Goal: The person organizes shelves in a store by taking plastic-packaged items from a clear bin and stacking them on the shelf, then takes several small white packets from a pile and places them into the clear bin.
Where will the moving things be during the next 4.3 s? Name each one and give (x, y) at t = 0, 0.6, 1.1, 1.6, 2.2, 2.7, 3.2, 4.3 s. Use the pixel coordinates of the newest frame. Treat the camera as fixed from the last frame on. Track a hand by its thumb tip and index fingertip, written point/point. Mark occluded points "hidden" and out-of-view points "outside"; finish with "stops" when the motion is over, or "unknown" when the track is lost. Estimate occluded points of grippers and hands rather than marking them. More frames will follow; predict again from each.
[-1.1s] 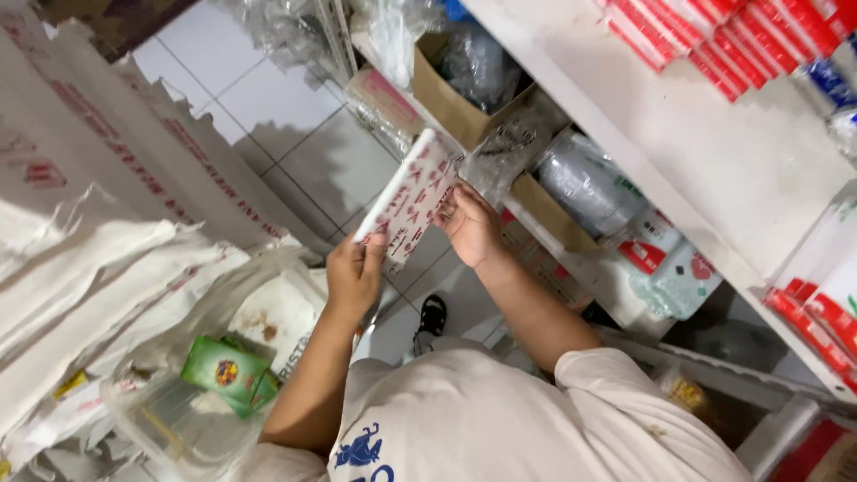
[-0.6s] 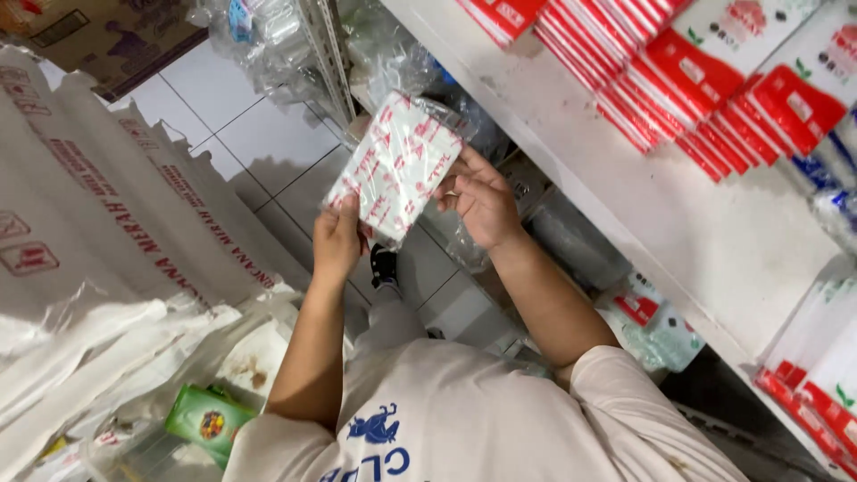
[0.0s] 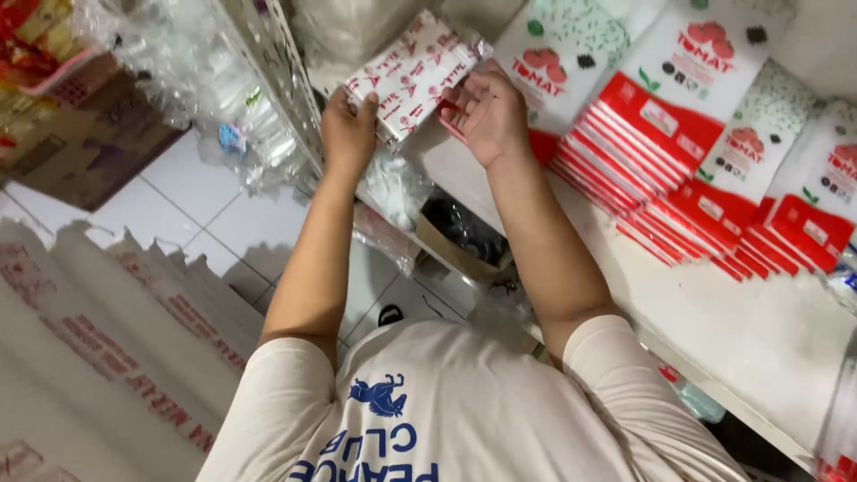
plastic-wrapped white packet with red print: (412, 76) (425, 38) (427, 34) (390, 48) (390, 48) hidden hidden hidden
left hand: (372, 95)/(359, 88) (401, 65)/(351, 42) (415, 51)/(357, 35) (388, 161)/(333, 124) (369, 313)/(379, 292) (352, 439)/(366, 413) outside outside
right hand: (480, 78)/(480, 59) outside (456, 4)/outside (415, 189)/(421, 131) (473, 407)/(443, 365) outside/(383, 452) outside outside

